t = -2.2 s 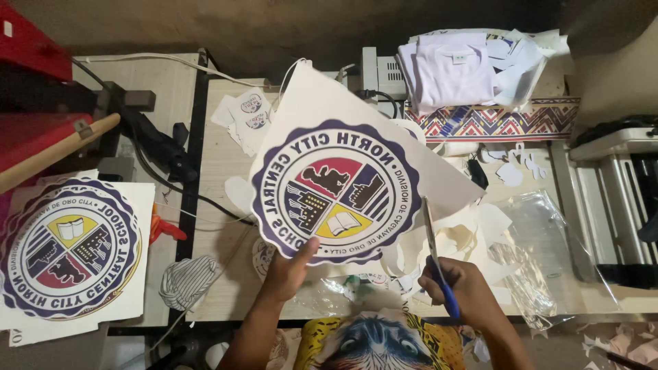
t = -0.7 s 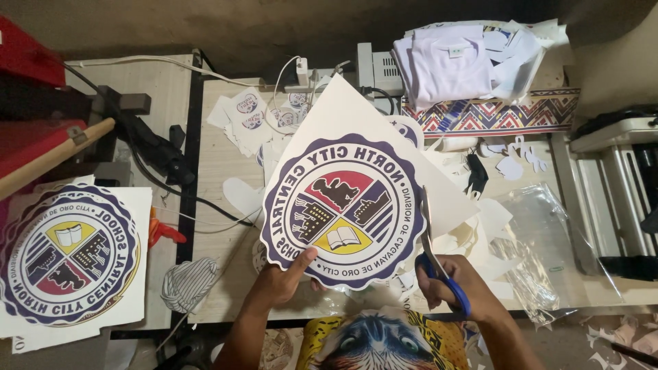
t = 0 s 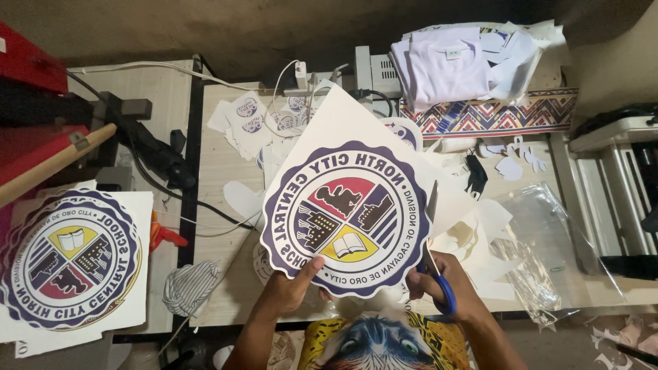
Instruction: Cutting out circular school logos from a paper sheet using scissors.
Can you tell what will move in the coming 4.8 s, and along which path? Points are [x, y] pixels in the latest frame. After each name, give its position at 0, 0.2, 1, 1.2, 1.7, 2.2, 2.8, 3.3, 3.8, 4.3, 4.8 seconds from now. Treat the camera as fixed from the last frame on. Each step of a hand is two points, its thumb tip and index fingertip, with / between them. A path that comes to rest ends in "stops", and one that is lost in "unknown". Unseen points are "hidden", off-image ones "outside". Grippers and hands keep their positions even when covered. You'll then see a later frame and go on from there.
blue-handled scissors: [430, 257] [430, 256] [431, 255] [432, 255] [436, 259] [446, 261] [439, 260] [430, 252] [423, 254] [426, 263] [429, 248]
school logo paper sheet: [345, 219] [350, 220] [346, 216] [341, 216] [332, 217] [328, 217] [333, 223] [337, 227] [336, 230] [341, 229] [331, 228]
left hand: [320, 258]/[330, 257] [324, 262]/[334, 255] [316, 256]/[323, 245] [308, 253]/[315, 240] [296, 251]/[302, 238] [288, 250]/[295, 237] [291, 252]/[299, 237] [294, 255]/[304, 241] [302, 262]/[309, 247] [309, 262]/[315, 249] [292, 257]/[302, 244]
right hand: [409, 273]/[412, 278] [410, 272]/[406, 273] [412, 269]/[417, 280] [416, 274]/[421, 283] [427, 281]/[435, 290] [441, 286]/[446, 287] [435, 295]/[444, 295] [427, 283]/[427, 277] [409, 269]/[411, 273] [401, 260]/[399, 265] [420, 271]/[428, 276]

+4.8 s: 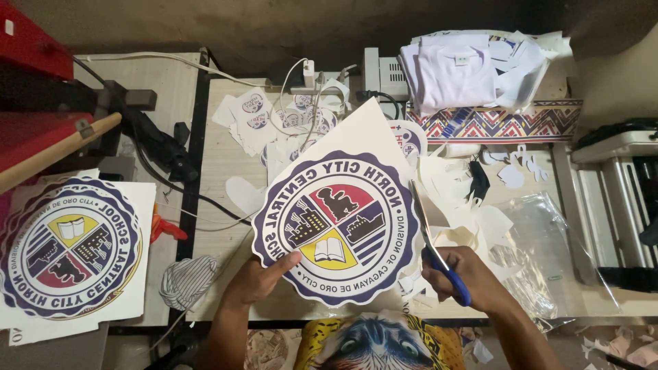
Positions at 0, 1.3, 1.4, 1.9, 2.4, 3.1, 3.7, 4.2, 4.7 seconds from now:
blue-handled scissors: [432, 250] [409, 258] [415, 259] [418, 263] [424, 264] [420, 257] [418, 271] [417, 254] [422, 255]
school logo paper sheet: [335, 226] [321, 190] [325, 191] [344, 211] [345, 214] [344, 216] [347, 222] [340, 218] [340, 211]
left hand: [295, 253]/[305, 241] [321, 243]/[319, 222] [318, 249]/[321, 225] [334, 258]/[344, 265] [335, 260]/[346, 275] [345, 265]/[357, 270] [354, 271]/[369, 273] [344, 265]/[361, 268] [330, 257]/[344, 251]
right hand: [422, 273]/[429, 278] [402, 282]/[409, 286] [405, 285]/[410, 287] [405, 290]/[407, 286] [414, 289]/[415, 288] [409, 282]/[408, 285] [398, 274]/[397, 279] [399, 271]/[402, 278] [405, 279]/[410, 284]

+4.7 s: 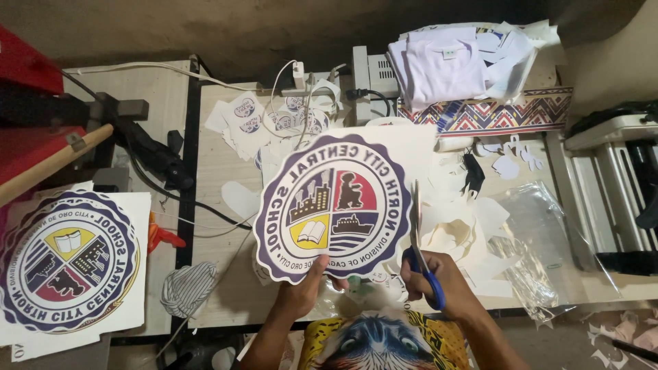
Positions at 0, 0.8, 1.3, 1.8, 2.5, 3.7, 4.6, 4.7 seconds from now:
blue-handled scissors: [417, 250] [422, 246] [433, 250] [427, 250] [428, 256] [431, 251] stops
school logo paper sheet: [333, 210] [332, 215] [328, 216] [338, 222] [346, 222] [325, 211] [330, 221] [335, 226]
left hand: [325, 255]/[339, 249] [319, 257]/[330, 257] [314, 258]/[324, 256] [323, 261]/[333, 254] [337, 266]/[348, 261] [297, 248]/[305, 238] [296, 251]/[302, 237] [301, 253]/[306, 237]
right hand: [402, 274]/[407, 279] [416, 275]/[416, 274] [436, 281]/[438, 277] [418, 279]/[417, 273] [409, 268]/[404, 267] [425, 274]/[432, 280] [430, 286]/[438, 282] [429, 285]/[434, 277]

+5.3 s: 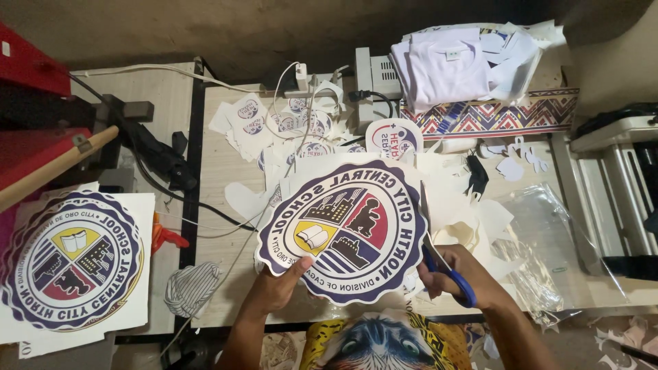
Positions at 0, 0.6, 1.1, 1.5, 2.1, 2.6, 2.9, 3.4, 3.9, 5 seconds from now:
blue-handled scissors: [433, 253] [435, 265] [431, 254] [444, 255] [457, 255] [423, 255] [437, 253] [434, 258] [433, 253] [433, 258]
school logo paper sheet: [341, 228] [349, 230] [336, 229] [327, 231] [327, 226] [340, 199] [332, 194] [348, 213] [347, 217] [353, 214]
left hand: [308, 257]/[316, 242] [320, 263]/[326, 245] [302, 257]/[310, 240] [288, 255]/[295, 237] [273, 252]/[281, 236] [315, 235]/[319, 212] [311, 245]/[315, 220] [319, 252]/[328, 243] [323, 259]/[334, 258] [333, 262]/[345, 262]
right hand: [423, 278]/[426, 278] [412, 270]/[408, 270] [419, 273]/[424, 280] [439, 281]/[446, 284] [454, 282]/[463, 285] [423, 283]/[426, 284] [429, 277]/[439, 279] [426, 287]/[425, 280] [427, 283]/[431, 282] [411, 266]/[409, 270]

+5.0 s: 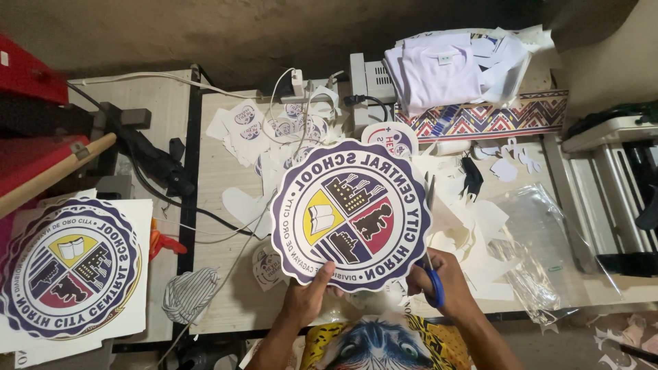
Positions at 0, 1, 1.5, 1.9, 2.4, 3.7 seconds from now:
blue-handled scissors: [429, 259] [440, 258] [445, 261] [433, 253] [431, 256] [437, 253]
school logo paper sheet: [349, 217] [330, 216] [329, 219] [340, 229] [346, 230] [339, 232]
left hand: [330, 264]/[341, 264] [297, 253]/[303, 241] [293, 255]/[301, 245] [304, 261]/[310, 248] [313, 265]/[318, 248] [304, 266]/[308, 250]
right hand: [407, 267]/[405, 272] [435, 284]/[442, 286] [438, 285]/[450, 292] [427, 287]/[430, 279] [420, 274]/[422, 278] [427, 276]/[435, 281]

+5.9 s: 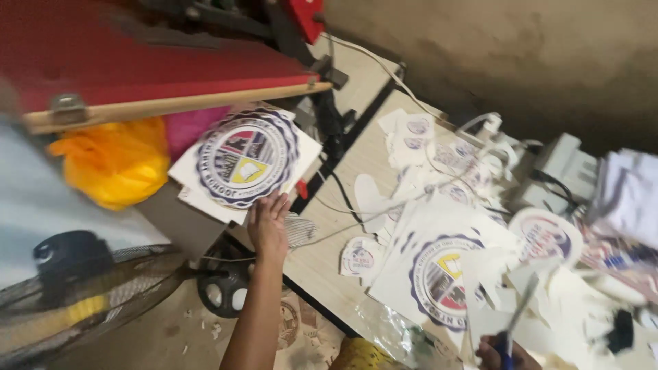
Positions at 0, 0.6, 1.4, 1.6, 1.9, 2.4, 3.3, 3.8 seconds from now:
blue-handled scissors: hidden [521, 351] [563, 347] [565, 351] outside outside outside outside
school logo paper sheet: [448, 282] [448, 282] [440, 272] [433, 255] [417, 221] [477, 266] [535, 305] [480, 284]
white paper offcut: [489, 280] [489, 280] [526, 286] [534, 291] [535, 296] hidden hidden hidden
left hand: [264, 200]/[264, 196] [445, 280]/[437, 253] [426, 264]/[422, 256] [416, 250]/[413, 242] [397, 235]/[394, 224] [456, 295]/[455, 273] [455, 367]/[468, 363] [446, 315]/[465, 304]

